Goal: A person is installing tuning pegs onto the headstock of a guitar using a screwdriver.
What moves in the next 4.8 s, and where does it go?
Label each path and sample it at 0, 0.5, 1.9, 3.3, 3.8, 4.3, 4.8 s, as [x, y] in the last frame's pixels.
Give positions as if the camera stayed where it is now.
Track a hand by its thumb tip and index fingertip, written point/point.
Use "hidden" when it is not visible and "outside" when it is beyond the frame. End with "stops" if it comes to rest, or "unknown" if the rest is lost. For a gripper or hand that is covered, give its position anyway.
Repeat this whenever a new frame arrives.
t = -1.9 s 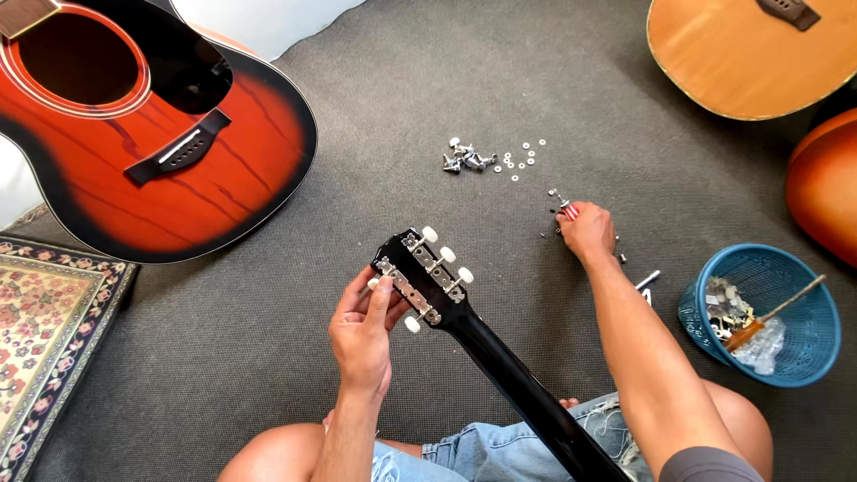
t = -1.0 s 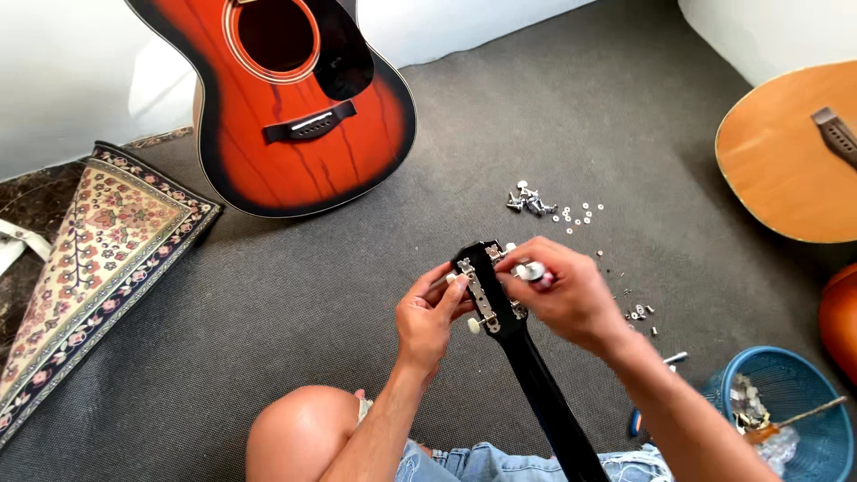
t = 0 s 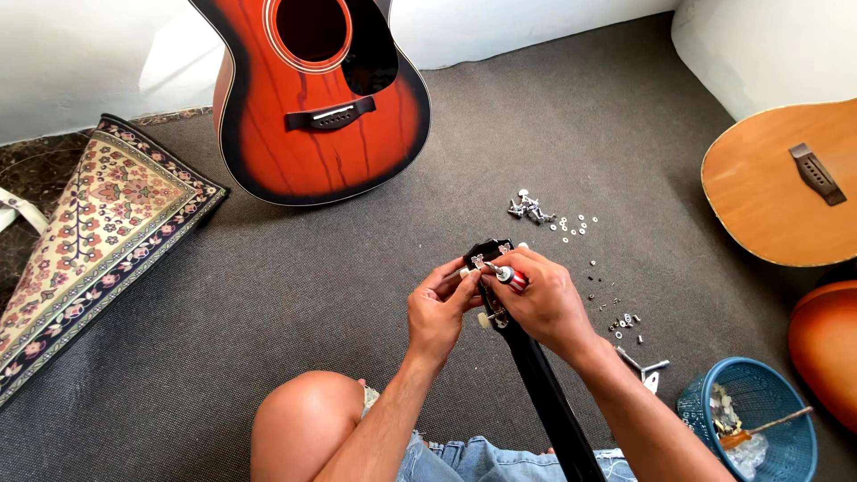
stars-and-stripes screwdriver: [512, 277] [517, 279] [560, 260] [530, 276] [531, 275] [531, 276] [554, 278]
right hand: [492, 279]/[489, 271] [492, 277]/[489, 271] [539, 268]/[567, 234] [515, 279]/[527, 255] [517, 278]/[531, 256] [516, 280]/[527, 256] [546, 268]/[563, 245]

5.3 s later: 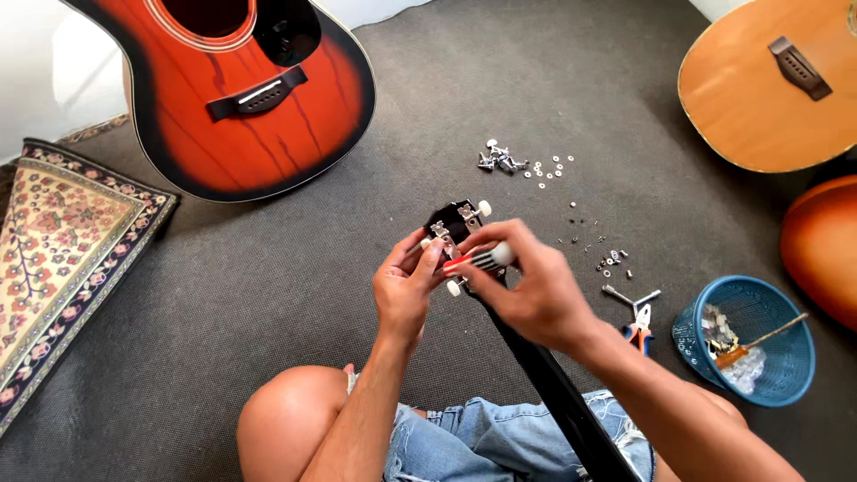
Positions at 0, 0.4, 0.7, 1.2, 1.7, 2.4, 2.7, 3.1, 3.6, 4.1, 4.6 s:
stars-and-stripes screwdriver: [475, 261] [461, 266] [486, 254] [465, 264] [472, 261] [509, 229] [510, 226] [507, 225] [503, 227] [503, 227] [505, 235]
right hand: [460, 268]/[468, 242] [449, 277]/[452, 251] [475, 259]/[481, 234] [450, 274]/[457, 251] [462, 266]/[469, 245] [502, 225]/[515, 207] [503, 221]/[519, 204] [500, 223]/[514, 204] [495, 227]/[510, 208] [493, 226]/[509, 208] [493, 233]/[509, 216]

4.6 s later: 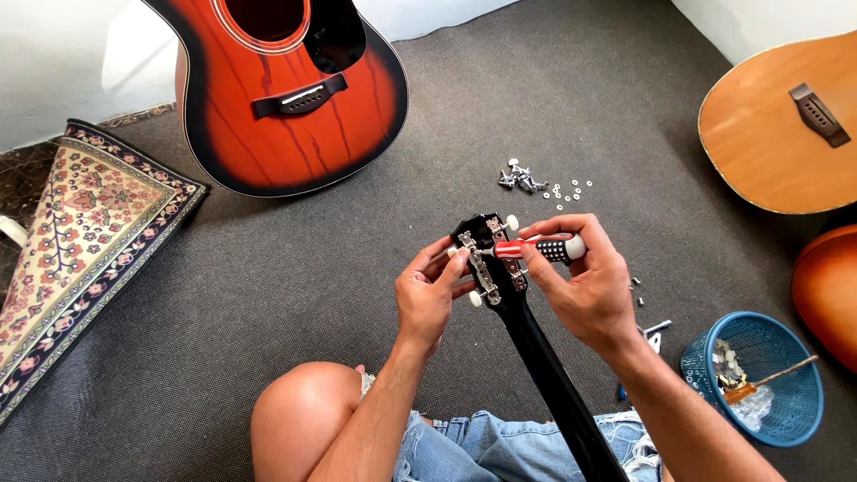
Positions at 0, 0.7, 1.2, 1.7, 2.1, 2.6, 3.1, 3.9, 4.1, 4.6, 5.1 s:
stars-and-stripes screwdriver: [536, 249] [529, 252] [509, 257] [489, 252] [491, 245] [492, 251] [490, 248] [484, 245] [484, 246] [483, 258] [489, 246]
right hand: [525, 246]/[541, 232] [516, 252]/[532, 240] [500, 266]/[494, 247] [475, 268]/[484, 244] [484, 257]/[495, 235] [485, 261]/[499, 241] [483, 262]/[495, 241] [473, 261]/[476, 233] [471, 252]/[475, 229] [469, 273]/[467, 244] [479, 266]/[480, 229]

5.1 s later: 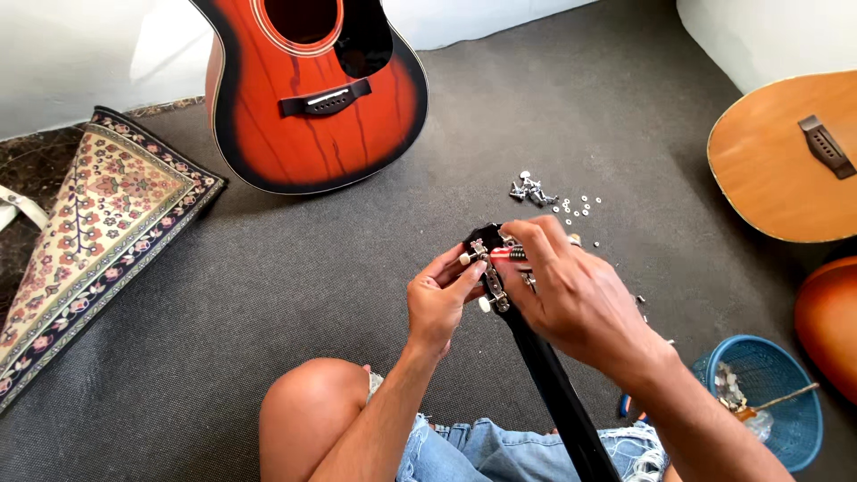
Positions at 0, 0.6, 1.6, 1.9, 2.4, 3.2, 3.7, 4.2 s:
stars-and-stripes screwdriver: [512, 253] [515, 263] [510, 259] [504, 263] [505, 266] stops
black guitar: [538, 353] [536, 356] [534, 360] [541, 375] [540, 374] [540, 373] [549, 397] [548, 396]
left hand: [485, 264]/[468, 243] [482, 263]/[470, 241] [479, 265]/[469, 243] [478, 265]/[470, 243] [480, 266]/[469, 243] [479, 265]/[468, 243] [481, 266]/[484, 259] [480, 269]/[486, 260]
right hand: [501, 271]/[504, 235] [505, 274]/[513, 239] [495, 271]/[514, 240] [488, 273]/[501, 245] stops

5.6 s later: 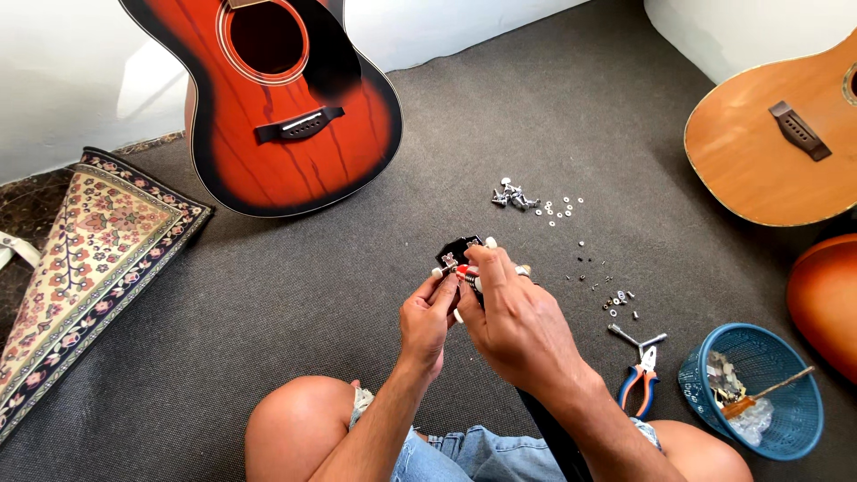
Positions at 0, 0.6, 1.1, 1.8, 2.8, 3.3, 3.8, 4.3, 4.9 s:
black guitar: [530, 400] [521, 384] [524, 389] [522, 388] [523, 390] [529, 399] stops

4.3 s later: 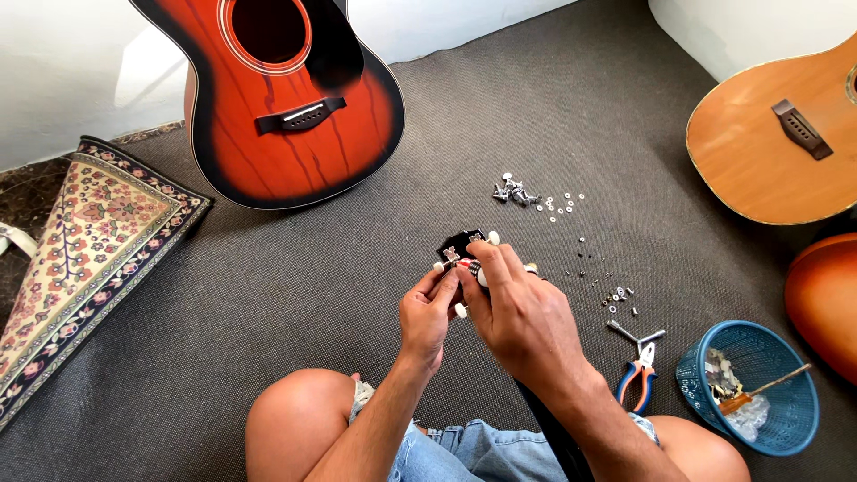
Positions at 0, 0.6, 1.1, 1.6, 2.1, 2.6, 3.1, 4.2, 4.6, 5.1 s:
stars-and-stripes screwdriver: [474, 269] [475, 267] [473, 268] [469, 269] [471, 271] [472, 269] [471, 271] [509, 284] [539, 347] [525, 366]
black guitar: [528, 392] [528, 395] [531, 398] [529, 397] [533, 403] [533, 402] [535, 404] [519, 352] [515, 349] [517, 336]
right hand: [464, 276]/[468, 251] [468, 277]/[474, 253] [469, 280]/[468, 256] [460, 276]/[467, 252] [458, 282]/[468, 252] [464, 279]/[471, 251] [462, 282]/[469, 251] [505, 286]/[514, 278] [548, 358]/[526, 337] [516, 379]/[523, 377]

